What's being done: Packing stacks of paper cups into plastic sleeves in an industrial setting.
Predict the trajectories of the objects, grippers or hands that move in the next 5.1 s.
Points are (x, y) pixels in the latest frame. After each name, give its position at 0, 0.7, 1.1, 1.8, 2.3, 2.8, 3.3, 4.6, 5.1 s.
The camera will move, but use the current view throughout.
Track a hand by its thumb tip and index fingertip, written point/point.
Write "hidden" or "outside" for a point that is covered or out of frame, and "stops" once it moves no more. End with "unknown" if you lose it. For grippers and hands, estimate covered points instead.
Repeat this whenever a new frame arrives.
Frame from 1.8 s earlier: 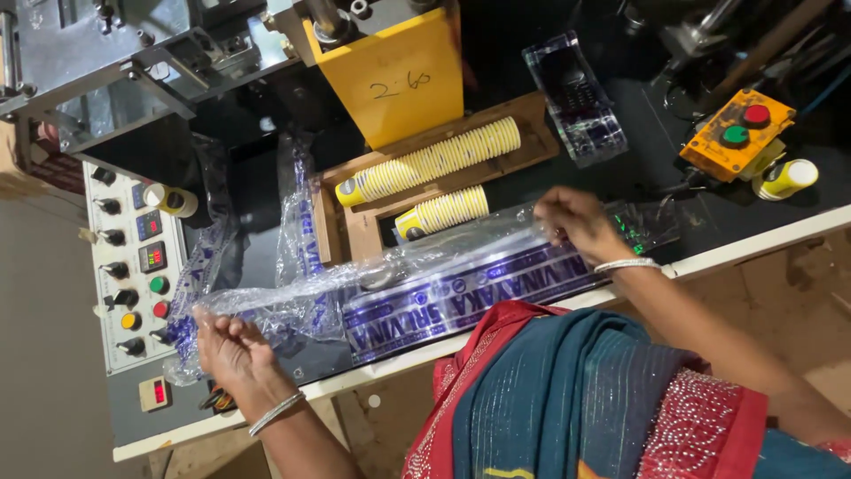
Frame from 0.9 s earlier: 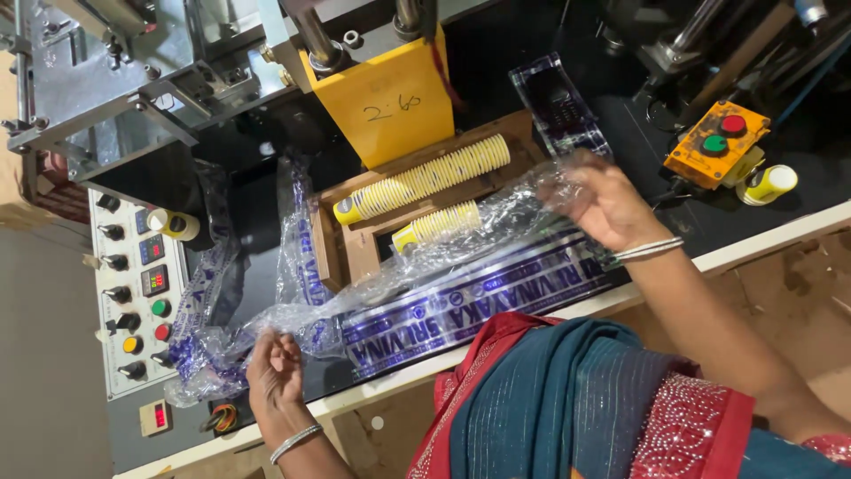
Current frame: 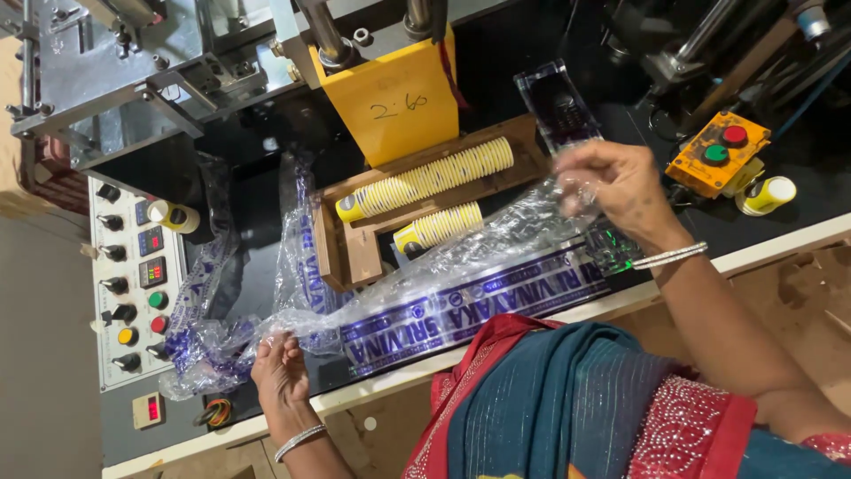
clear plastic sleeve: (432, 263) (539, 217) (528, 206) (539, 233) (528, 221) (558, 267) (414, 253) (529, 300) (527, 279)
left hand: (282, 332)/(279, 332) (385, 310)/(377, 299) (340, 280)/(357, 303) (390, 320)/(392, 295) (361, 281)/(378, 285) (393, 269)/(410, 297) (353, 266)/(362, 268) (494, 296)/(497, 330) (518, 271)/(510, 315)
right hand: (566, 180)/(559, 166) (698, 133)/(692, 123) (708, 129)/(698, 129) (695, 131)/(696, 154) (684, 165)/(678, 161) (444, 295)/(418, 256) (478, 292)/(456, 243) (537, 345)/(496, 294) (530, 280)/(513, 260)

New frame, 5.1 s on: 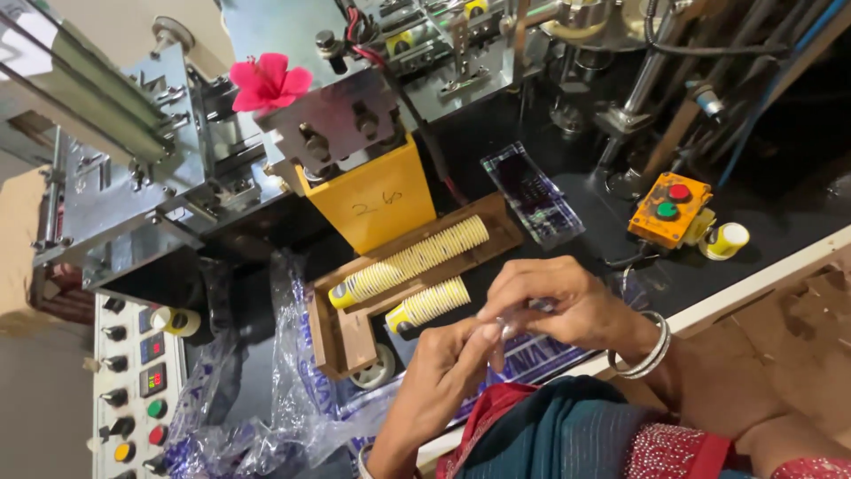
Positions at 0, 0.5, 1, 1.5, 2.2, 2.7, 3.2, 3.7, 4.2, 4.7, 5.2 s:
clear plastic sleeve: (503, 333) (393, 393) (463, 414) (384, 375) (480, 204) (506, 160) (624, 198) (599, 383) (567, 400) (560, 402) (557, 397)
left hand: (493, 326)/(494, 368) (515, 343)/(490, 336) (479, 290)/(518, 327) (521, 325)/(495, 315) (430, 290)/(411, 291) (432, 334)/(427, 344) (448, 382)/(454, 400) (430, 328)/(430, 325) (437, 317)/(421, 314) (456, 317)/(434, 307) (453, 323)/(441, 295)
right hand: (505, 333)/(487, 316) (514, 320)/(498, 295) (535, 255)/(525, 251) (532, 288)/(524, 279) (494, 353)/(491, 340) (443, 273)/(431, 260) (424, 303)/(425, 300) (457, 326)/(446, 304) (474, 346)/(468, 335) (446, 339)/(447, 319) (449, 306)/(443, 281)

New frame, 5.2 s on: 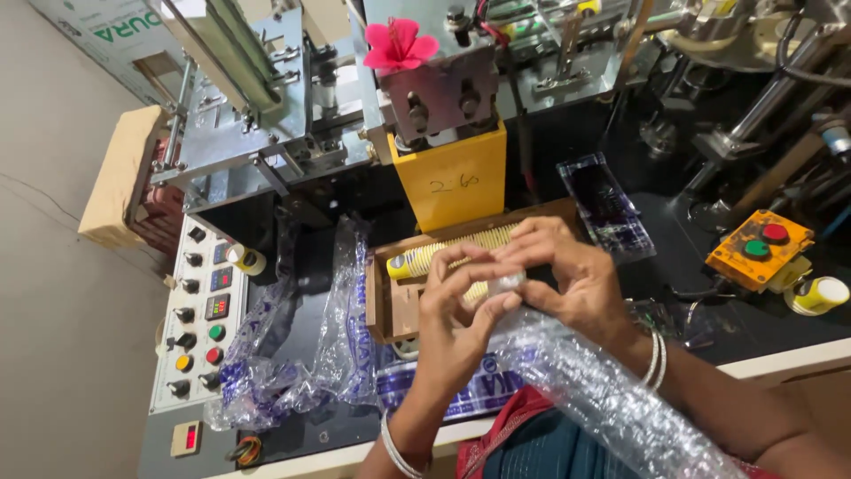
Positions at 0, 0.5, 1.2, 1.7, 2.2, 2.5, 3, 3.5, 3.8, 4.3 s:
clear plastic sleeve: (612, 392) (646, 405) (690, 375) (659, 385) (681, 396) (681, 399) (674, 402) (665, 417) (671, 400) (689, 400)
left hand: (516, 300)/(510, 270) (529, 297)/(534, 295) (529, 306)/(523, 286) (479, 266)/(470, 260) (509, 289)/(503, 279) (504, 285)/(499, 281) (484, 284)/(486, 285) (483, 263)/(488, 271) (499, 271)/(506, 280) (525, 294)/(523, 288)
right hand: (515, 283)/(514, 258) (541, 283)/(552, 271) (550, 297)/(535, 308) (531, 312)/(535, 321) (518, 321)/(507, 289) (520, 314)/(530, 299) (514, 327)/(511, 282) (525, 336)/(540, 339) (546, 275)/(527, 255) (532, 291)/(549, 287)

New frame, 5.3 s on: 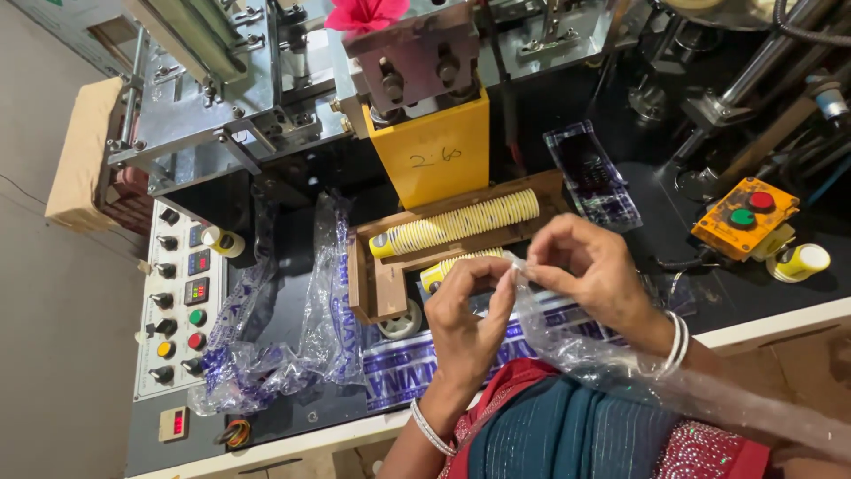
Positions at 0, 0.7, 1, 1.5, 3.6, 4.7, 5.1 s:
clear plastic sleeve: (672, 386) (689, 395) (687, 392) (705, 371) (394, 388) (487, 232) (514, 246)
long stack of yellow paper cups: hidden hidden hidden hidden (718, 47) (520, 267) (520, 267)
left hand: (511, 273)/(503, 268) (534, 293)/(529, 285) (519, 280)/(524, 275) (518, 266)/(515, 268) (298, 376)/(308, 365) (472, 314)/(449, 251) (451, 308)/(471, 306)
right hand: (529, 273)/(531, 255) (532, 283)/(539, 275) (536, 277)/(546, 274) (562, 291)/(549, 291) (652, 134)/(677, 95) (522, 151)/(535, 141) (543, 224)/(555, 183)

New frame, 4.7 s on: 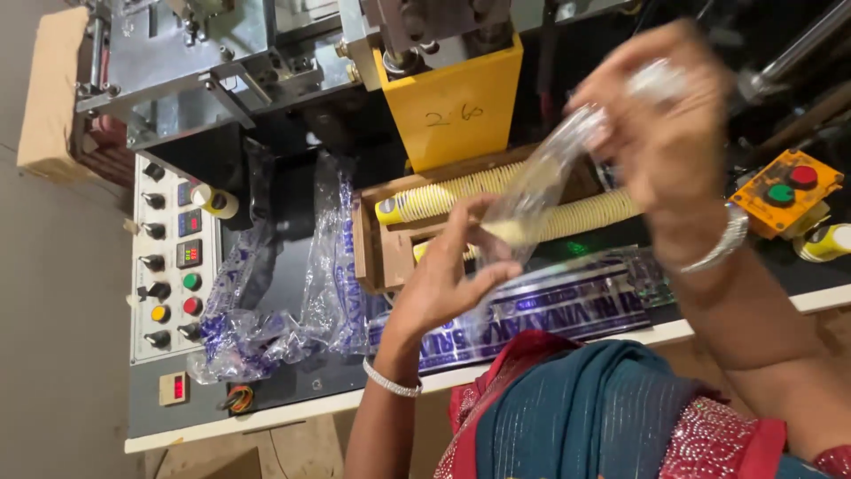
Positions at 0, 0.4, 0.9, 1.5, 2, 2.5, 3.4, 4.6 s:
clear plastic sleeve: (545, 180) (563, 197) (543, 253) (534, 257) (552, 270) (604, 260) (529, 252) (479, 217)
stack of yellow paper cups: (459, 192) (459, 192) (459, 192) (459, 192) (459, 192) (459, 192) (473, 190) (491, 291)
left hand: (520, 271)/(494, 201) (486, 264)/(505, 263) (495, 304)/(490, 262) (472, 267)/(474, 265) (501, 269)/(501, 268) (503, 278)/(501, 274) (419, 214)/(411, 220) (370, 175)/(369, 181)
right hand: (602, 81)/(618, 68) (601, 172)/(623, 125) (547, 257)/(527, 254) (531, 271)/(525, 243) (531, 267)/(529, 251) (521, 284)/(515, 262) (525, 198)/(527, 147) (472, 230)/(430, 217)

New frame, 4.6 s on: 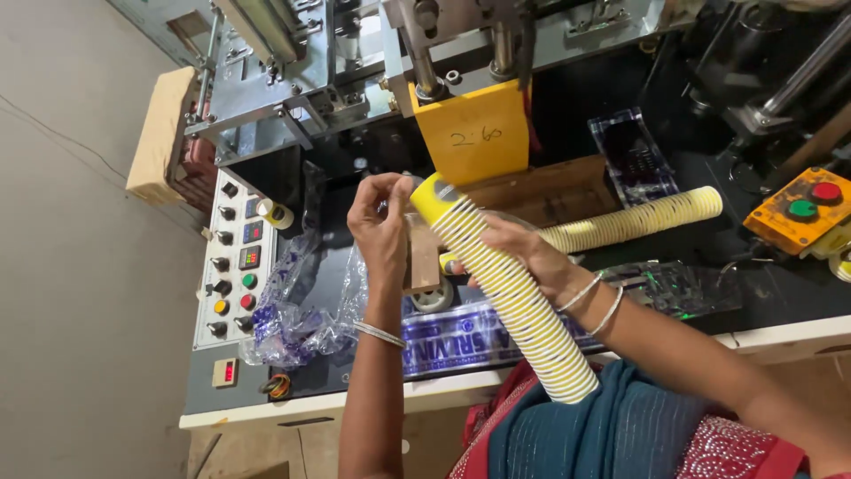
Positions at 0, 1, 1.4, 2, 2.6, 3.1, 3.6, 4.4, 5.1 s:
clear plastic sleeve: (499, 222) (508, 215) (528, 184) (500, 271) (504, 264) (545, 271) (545, 244) (561, 292) (580, 278)
stack of yellow paper cups: (505, 289) (511, 289) (519, 295) (523, 303) (532, 303) (547, 289) (550, 245) (527, 300) (563, 298)
left hand: (404, 181)/(404, 186) (423, 197)/(423, 190) (415, 178)/(419, 176) (491, 255)/(505, 238) (506, 264)/(500, 264) (532, 346)/(538, 337) (585, 276)/(583, 263) (543, 333)/(534, 283) (508, 275)/(501, 284)
right hand: (489, 229)/(455, 220) (489, 237)/(453, 216) (496, 254)/(466, 229) (510, 243)/(485, 236) (495, 232)/(488, 238) (576, 301)/(576, 299) (623, 316)/(610, 298) (598, 311)/(613, 284) (647, 269)/(631, 236)

